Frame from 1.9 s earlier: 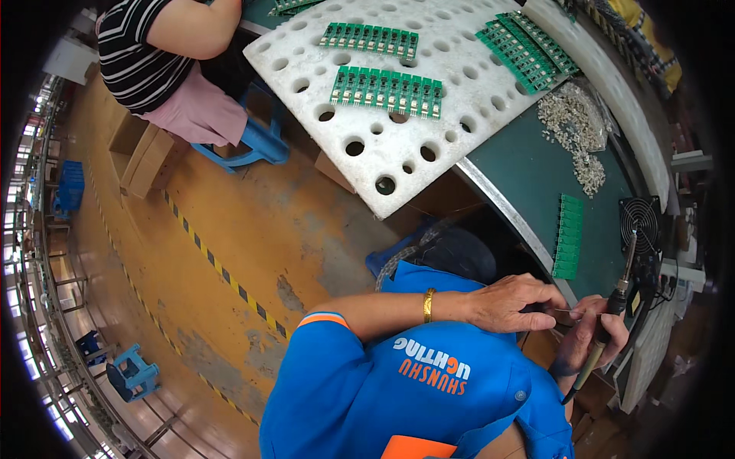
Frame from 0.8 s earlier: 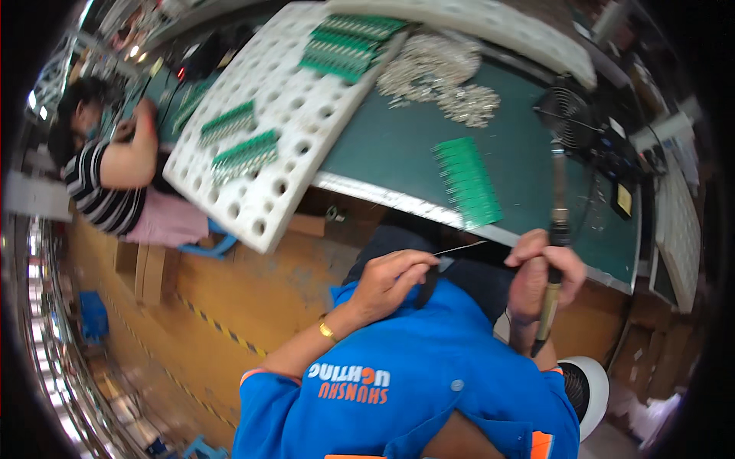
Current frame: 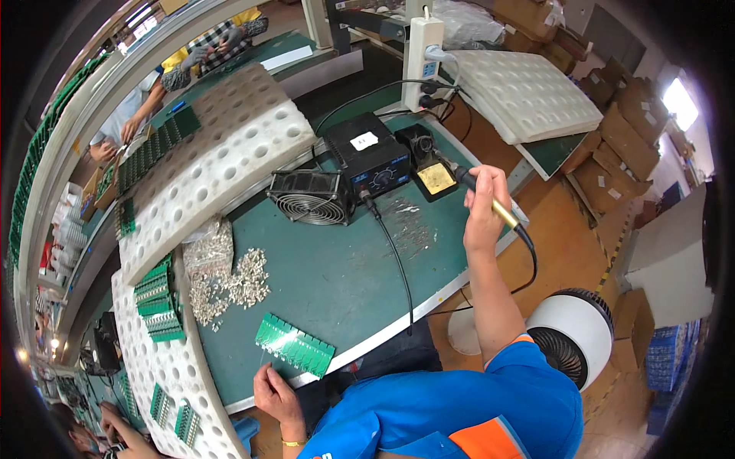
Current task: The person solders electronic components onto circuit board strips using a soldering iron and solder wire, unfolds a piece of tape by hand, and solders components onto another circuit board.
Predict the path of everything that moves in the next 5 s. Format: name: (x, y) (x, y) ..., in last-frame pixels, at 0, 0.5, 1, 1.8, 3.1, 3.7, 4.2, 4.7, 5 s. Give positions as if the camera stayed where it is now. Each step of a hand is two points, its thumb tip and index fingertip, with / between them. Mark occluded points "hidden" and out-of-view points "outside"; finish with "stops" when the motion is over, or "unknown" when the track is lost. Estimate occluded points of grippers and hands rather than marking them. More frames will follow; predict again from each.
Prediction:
soldering iron with black and gold handle: (471, 182) (452, 144) (443, 135) (433, 145) stops
thin solder wire: (263, 357) (289, 361) (296, 360) (287, 355) hidden hidden (234, 389) stops
green circuit board strip: (295, 345) (295, 345) (295, 345) (287, 344) (282, 352) (279, 359) (280, 372) (282, 377) (284, 378)
left hand: (268, 370)/(267, 365) (282, 371)/(280, 368) (285, 370)/(281, 364) (287, 372)/(280, 361) (260, 367)/(267, 364) (253, 378)/(261, 384) (255, 393)/(261, 402) (259, 398)/(262, 404) (261, 400)/(265, 405)
right hand: (482, 173)/(470, 176) (442, 141)/(448, 138) (441, 142)/(448, 124) (347, 344)/(316, 339) (316, 342)/(317, 340) (315, 343)/(315, 341) (322, 347)/(323, 344) (323, 353)/(324, 350) (324, 355)/(325, 352)

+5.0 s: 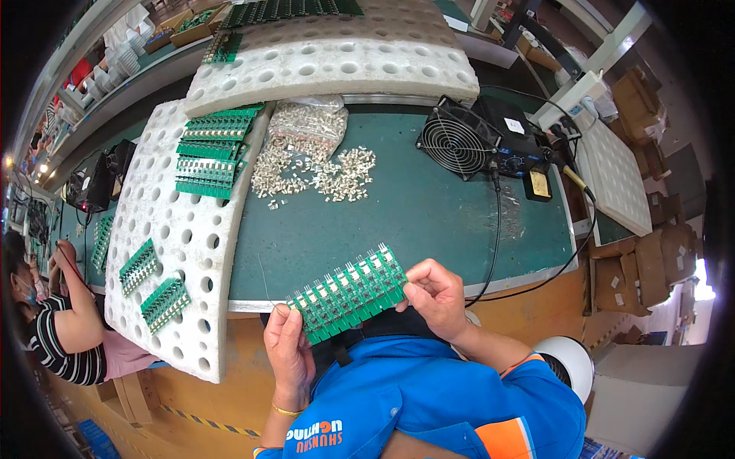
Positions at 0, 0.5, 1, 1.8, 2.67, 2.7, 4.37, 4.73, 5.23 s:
thin solder wire: (266, 289) (266, 290) (264, 292) (265, 287) (301, 298) (302, 299) (238, 398) (241, 398) hidden
green circuit board strip: (348, 294) (346, 296) (343, 298) (339, 288) (330, 263) (330, 262) (344, 236) stops
left hand: (293, 309)/(294, 318) (288, 308)/(294, 318) (288, 311)/(292, 321) (299, 307)/(293, 287) (331, 328)/(336, 327) (332, 327)/(336, 327) (240, 396)/(249, 389) (241, 395)/(246, 387) (248, 390)/(249, 382)
right hand: (405, 287)/(405, 284) (401, 291)/(401, 288) (397, 290)/(398, 288) (390, 298)/(392, 295) (378, 306)/(377, 301) (379, 307)/(377, 301) (268, 418)/(258, 419) outside (217, 399)/(213, 399)

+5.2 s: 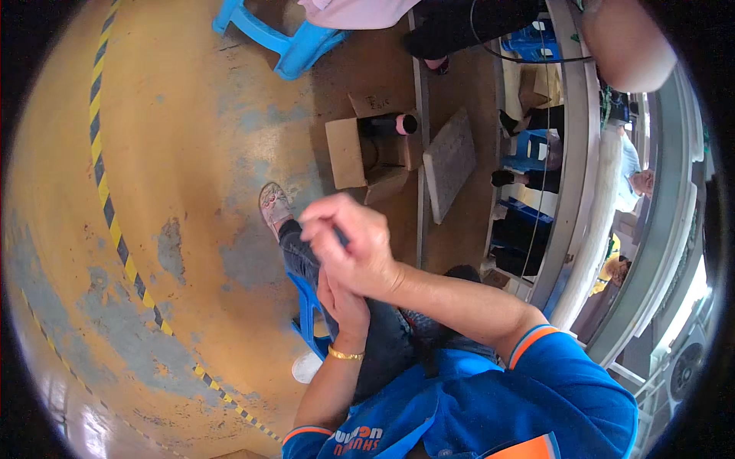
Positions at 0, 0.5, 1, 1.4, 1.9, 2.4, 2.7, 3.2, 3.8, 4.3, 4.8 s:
left hand: (332, 270)/(343, 264) (357, 261)/(376, 262) (360, 248)/(377, 251) (342, 241)/(341, 246) (326, 264)/(319, 255) (417, 332)/(393, 341) (548, 328)/(530, 326) (604, 194)/(591, 193) (498, 110)/(480, 121) (440, 11)/(427, 21) (434, 20)/(421, 29)
right hand: (314, 224)/(309, 215) (382, 208)/(382, 209) (337, 202)/(337, 200) (312, 207)/(307, 197) (328, 303)/(324, 291) (419, 332)/(409, 298) (625, 318)/(618, 296) (654, 237)/(654, 237) (610, 2)/outside outside outside

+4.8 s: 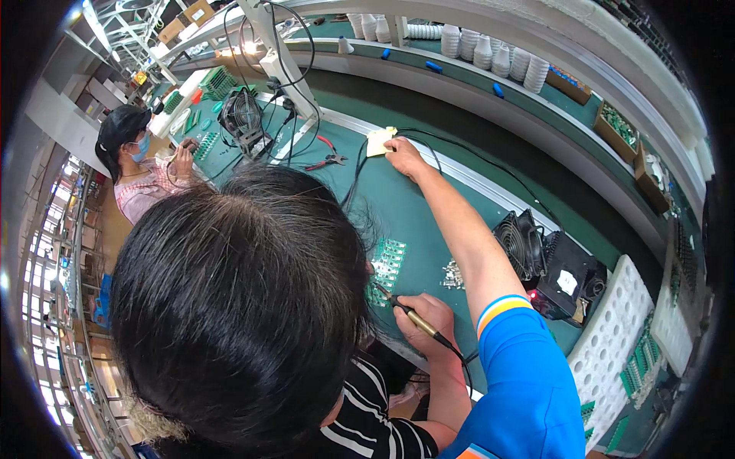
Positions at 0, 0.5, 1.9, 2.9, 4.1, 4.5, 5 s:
piece of yellow tape: (380, 141) (478, 137) outside outside outside outside outside
left hand: (417, 421)/(419, 419) (439, 446)/(440, 444) outside outside outside outside/(602, 458) outside/(609, 455)
right hand: (388, 155)/(384, 144) (511, 133)/(502, 120) outside outside outside outside outside

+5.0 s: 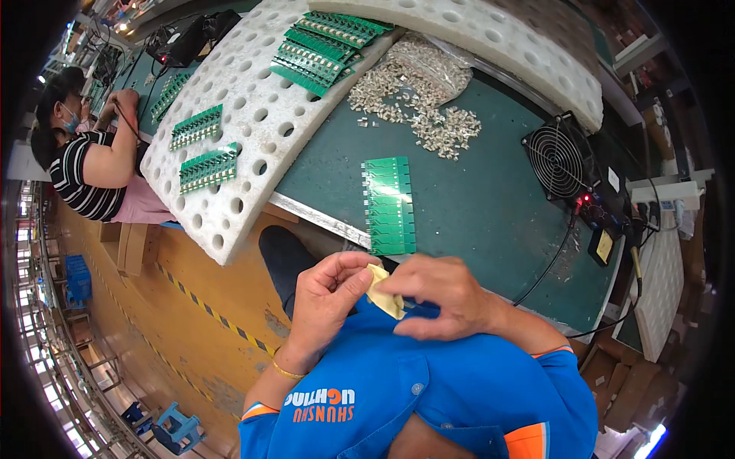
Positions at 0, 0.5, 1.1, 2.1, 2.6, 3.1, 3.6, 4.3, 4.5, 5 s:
thin solder wire: hidden (388, 307) (364, 333) (374, 276) (365, 314) hidden hidden hidden hidden (359, 241)
green circuit board strip: (388, 205) (388, 205) (388, 205) (388, 205) (388, 205) (388, 205) (388, 205) (387, 203) (388, 201) (425, 191)
piece of yellow tape: (385, 291) (407, 302) (380, 307) (370, 299) (374, 296) (382, 295) (372, 282) (375, 269) (374, 266) (369, 274)
left hand: (368, 273)/(373, 258) (397, 300)/(396, 285) (375, 308)/(373, 294) (370, 289)/(370, 283) (365, 286)/(370, 280) (375, 289)/(378, 280) (370, 276)/(372, 272) (370, 263)/(372, 262) (372, 259)/(373, 257) (369, 266)/(372, 263)
right hand: (395, 317)/(385, 283) (410, 294)/(414, 291) (381, 294)/(372, 294) (376, 288)/(378, 288) (380, 286)/(377, 285) (390, 287)/(384, 282) (390, 283)/(398, 272) (413, 236)/(426, 231) (415, 231)/(426, 232) (446, 230)/(437, 232)

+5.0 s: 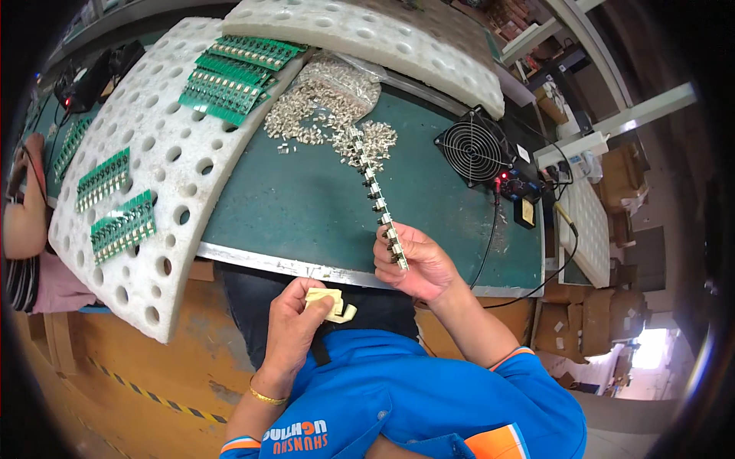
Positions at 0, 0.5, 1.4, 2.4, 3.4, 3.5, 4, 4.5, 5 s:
soldering iron with black and gold handle: (555, 202) (555, 202) (555, 202) (555, 202) (562, 215) (566, 219) (504, 246) (426, 268) (412, 253)
thin solder wire: (309, 273) (326, 272) hidden hidden hidden hidden hidden hidden hidden
green circuit board strip: (378, 200) (331, 235) (324, 249) (322, 253) (311, 252) (308, 250) (290, 229) (299, 226) (301, 230)
piece of yellow tape: (330, 304) (349, 305) (345, 310) (336, 314) (331, 313) (329, 312) (314, 298) (319, 291) (320, 295)
left hand: (328, 296)/(329, 292) (355, 301)/(354, 294) (346, 305)/(352, 297) (340, 306)/(341, 293) (333, 306)/(332, 297) (331, 306)/(330, 297) (317, 288)/(314, 288) (325, 283)/(324, 286) (329, 288)/(328, 286)
right hand: (400, 235)/(391, 239) (372, 245)/(370, 250) (364, 253)/(370, 255) (360, 260)/(366, 255) (575, 212)/(564, 207) (578, 218)/(568, 213) (532, 237)/(515, 235) (457, 268)/(424, 258) (437, 256)/(410, 244)

